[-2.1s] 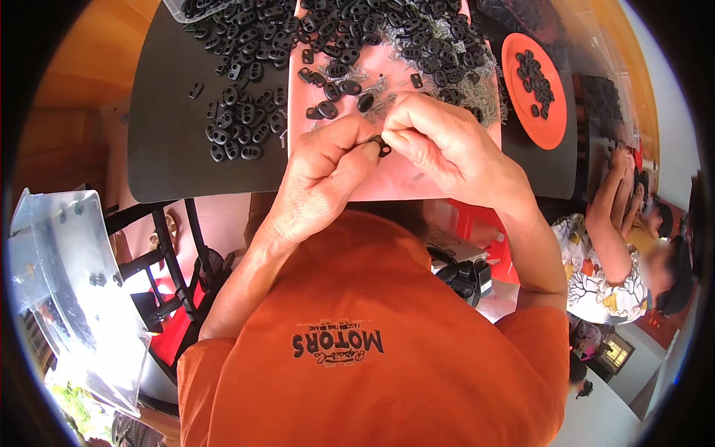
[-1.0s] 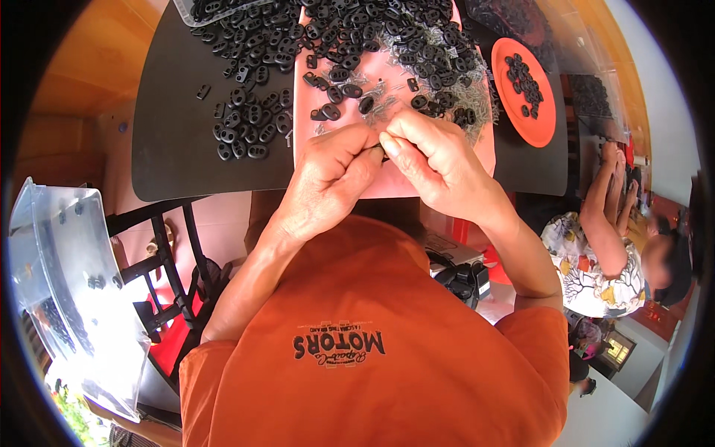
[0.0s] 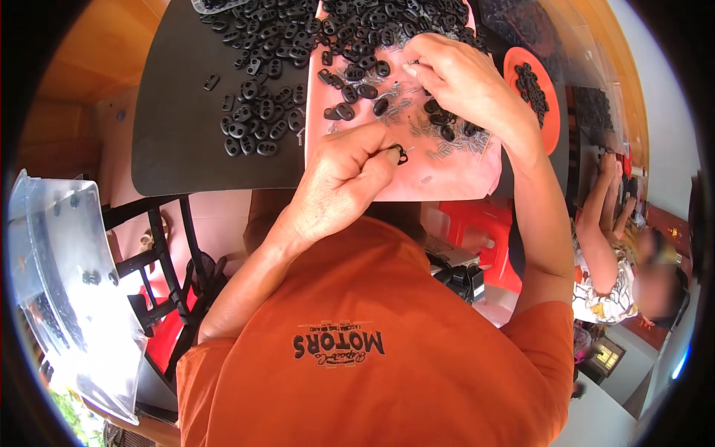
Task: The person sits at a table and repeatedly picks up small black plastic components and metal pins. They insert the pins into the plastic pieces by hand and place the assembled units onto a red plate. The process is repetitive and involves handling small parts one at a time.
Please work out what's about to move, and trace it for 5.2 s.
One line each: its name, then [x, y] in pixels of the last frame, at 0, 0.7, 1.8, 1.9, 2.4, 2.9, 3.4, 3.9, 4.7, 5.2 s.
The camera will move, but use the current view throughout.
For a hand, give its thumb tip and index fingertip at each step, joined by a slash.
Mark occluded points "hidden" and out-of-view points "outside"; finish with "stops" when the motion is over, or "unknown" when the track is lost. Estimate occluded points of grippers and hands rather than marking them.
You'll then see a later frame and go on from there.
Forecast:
black plastic cord-lock insert: [398, 154] [396, 156] [394, 143] [394, 145] [394, 149] [393, 145] [395, 147] [389, 142] [395, 155] [394, 159]
black oval cord-lock shell: [382, 68] [378, 75] [415, 129] [415, 134] [414, 135] [403, 137] [404, 142] [395, 138] [396, 166] [394, 169]
small metal spring: [410, 149] [408, 150] [402, 136] [402, 139] [402, 143] hidden hidden hidden hidden hidden
left hand: [383, 158]/[393, 163] [383, 161]/[383, 165] [383, 141]/[398, 143] [385, 143]/[399, 145] [383, 149]/[393, 155] [385, 147]/[390, 152] [387, 151]/[391, 159] [381, 149]/[389, 159] [377, 148]/[382, 171] [378, 156]/[384, 172]
right hand: [415, 65]/[414, 57] [399, 84]/[392, 75] [409, 112]/[427, 133] [409, 119]/[422, 135] [408, 124]/[419, 135] [396, 123]/[414, 142] [398, 130]/[426, 139] [387, 139]/[411, 128] [392, 182]/[401, 141] [383, 188]/[405, 151]

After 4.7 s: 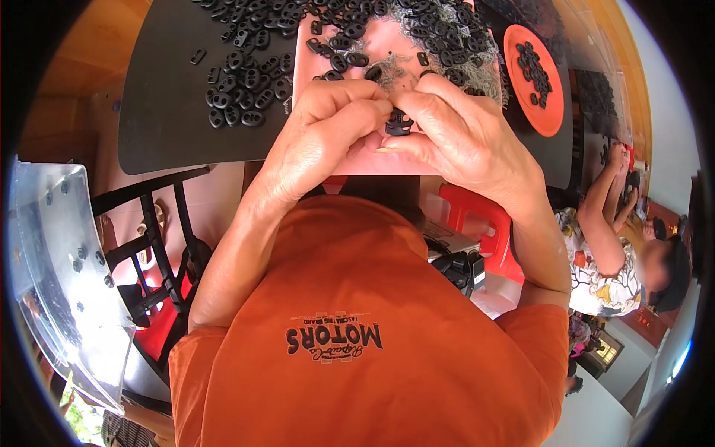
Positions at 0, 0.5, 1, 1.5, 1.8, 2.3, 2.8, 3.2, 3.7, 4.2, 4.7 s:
black plastic cord-lock insert: [397, 115] [396, 121] [395, 123] [396, 132] [397, 130] [446, 118] hidden hidden hidden hidden hidden
black oval cord-lock shell: [398, 129] [396, 133] [396, 130] [397, 138] [397, 140] [445, 123] hidden hidden hidden hidden hidden
black plastic cord-lock insert: [422, 58] [422, 58] [422, 58] [422, 58] [422, 58] [422, 58] [422, 58] [422, 58] [421, 55] [393, 96] [393, 107]
left hand: [377, 107]/[383, 133] [378, 117]/[385, 135] [372, 124]/[366, 142] [371, 127]/[366, 150] [375, 126]/[370, 149] [431, 181]/[403, 141] [416, 152]/[378, 159] [407, 144]/[367, 155] [403, 131]/[395, 137] [388, 105]/[392, 108] [389, 122]/[402, 109]
right hand: [394, 146]/[403, 99] [384, 153]/[407, 112] [384, 146]/[411, 121] [392, 148]/[410, 128] [409, 125]/[420, 133] [457, 111]/[451, 127] [513, 71]/[513, 65] [426, 66]/[439, 64] [434, 68]/[438, 62] [407, 123]/[415, 113] [397, 115]/[415, 107]

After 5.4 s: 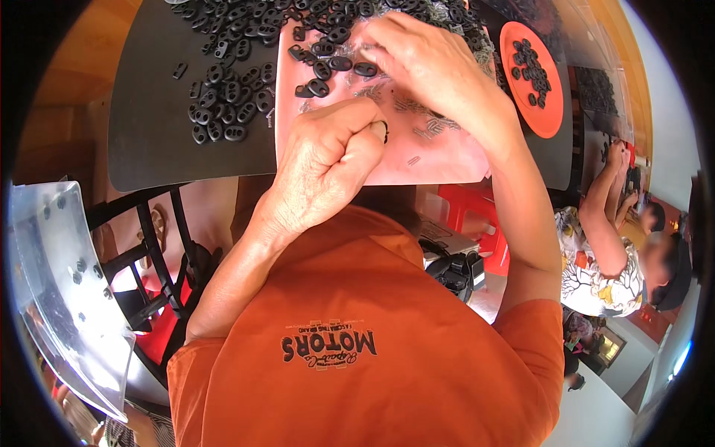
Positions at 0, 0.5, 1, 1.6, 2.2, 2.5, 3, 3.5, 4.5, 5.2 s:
black plastic cord-lock insert: [382, 131] [387, 127] [386, 129] [383, 126] [383, 125] [384, 128] [382, 129] [381, 129] [366, 111] [378, 107]
left hand: [373, 129]/[367, 139] [378, 135]/[372, 139] [376, 135]/[365, 145] [376, 133]/[374, 138] [375, 130]/[369, 143] [377, 135]/[367, 141] [377, 138]/[374, 138] [372, 136]/[374, 137] [358, 107]/[370, 120] [378, 108]/[384, 113]
right hand: [378, 50]/[376, 43] [415, 60]/[414, 53] [407, 52]/[406, 46] [426, 58]/[425, 49] [429, 61]/[427, 48] [433, 81]/[434, 65] [435, 68]/[436, 62] [429, 77]/[431, 70] [396, 121]/[396, 106] [396, 94]/[402, 94]

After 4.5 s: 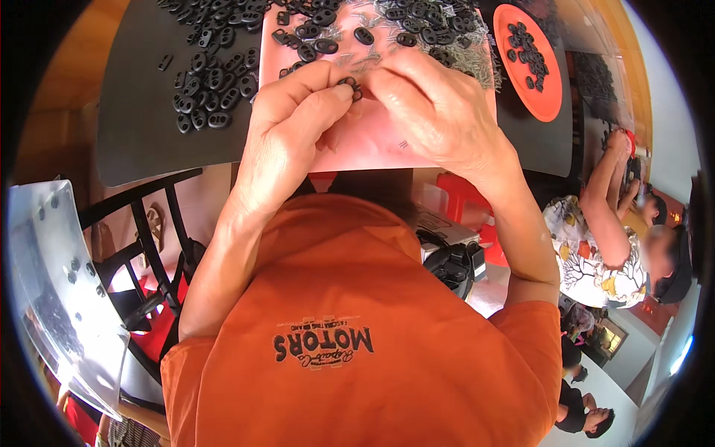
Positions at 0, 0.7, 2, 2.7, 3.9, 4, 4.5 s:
black plastic cord-lock insert: [351, 88] [365, 83] [366, 83] [369, 83] [381, 110] stops
small metal spring: hidden [375, 74] [376, 74] [375, 75] hidden hidden [392, 106]
left hand: [344, 87]/[357, 100] [364, 86]/[372, 92] [366, 86]/[369, 99] [365, 89]/[366, 101] [372, 118]/[377, 122] [371, 118]/[375, 121] [365, 116]/[373, 126]
right hand: [387, 102]/[385, 85] [383, 71]/[390, 71] [382, 70]/[388, 70] [379, 72]/[387, 75] [392, 99]/[404, 101] [392, 100]/[404, 102] [408, 60]/[409, 59]

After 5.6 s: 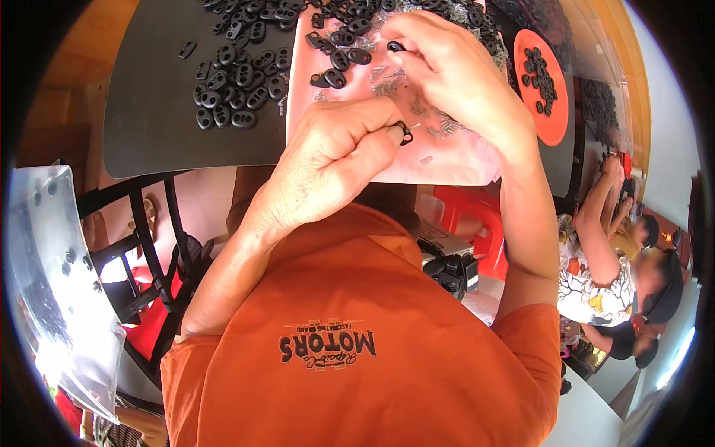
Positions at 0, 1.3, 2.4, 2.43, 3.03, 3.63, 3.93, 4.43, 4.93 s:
black oval cord-lock shell: [395, 47] [430, 118] [417, 130] [416, 130] [408, 115] [406, 140] [405, 145] [405, 145] [408, 150]
left hand: [390, 135]/[387, 145] [383, 135]/[385, 149] [396, 138]/[396, 155] [396, 138]/[396, 155] [389, 122]/[394, 141] [381, 119]/[382, 144] [389, 121]/[384, 150] [390, 134]/[385, 151] [389, 136]/[381, 163]
right hand: [403, 51]/[395, 34] [438, 103]/[435, 126] [419, 121]/[447, 134] [418, 119]/[454, 135] [414, 115]/[430, 113] [403, 151]/[410, 112] [397, 158]/[413, 116] [390, 158]/[425, 143] [409, 160]/[417, 139]

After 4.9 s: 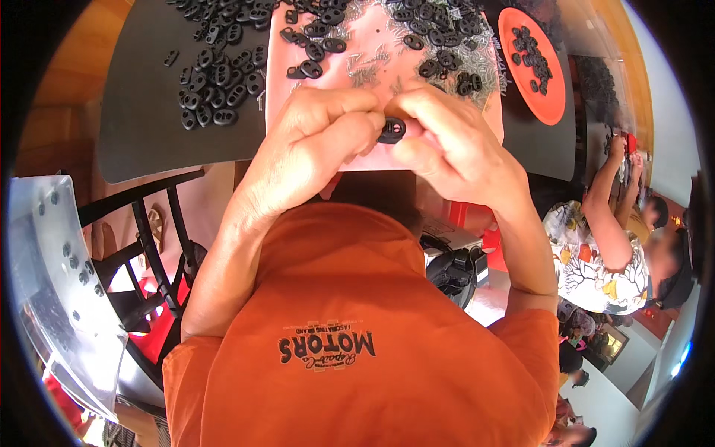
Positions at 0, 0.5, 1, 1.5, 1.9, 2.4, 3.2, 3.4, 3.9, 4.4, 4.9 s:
black oval cord-lock shell: hidden hidden hidden hidden hidden hidden [381, 37] [381, 37] [407, 26] [410, 27] hidden
left hand: [368, 119]/[364, 147] [369, 116]/[367, 138] [421, 155]/[394, 123] [407, 127]/[368, 146] [383, 119]/[349, 140] [383, 122]/[362, 140] [389, 132]/[371, 138] [391, 134]/[375, 139] [388, 131]/[372, 136] stops
right hand: [390, 141]/[399, 120] [397, 111]/[410, 129] [401, 117]/[404, 140] [541, 57]/[536, 67] [395, 25]/[402, 16] [422, 33]/[418, 28] [394, 18]/[394, 14] [407, 28]/[405, 21] [421, 46]/[427, 42] [434, 68]/[431, 56] [398, 9]/outside

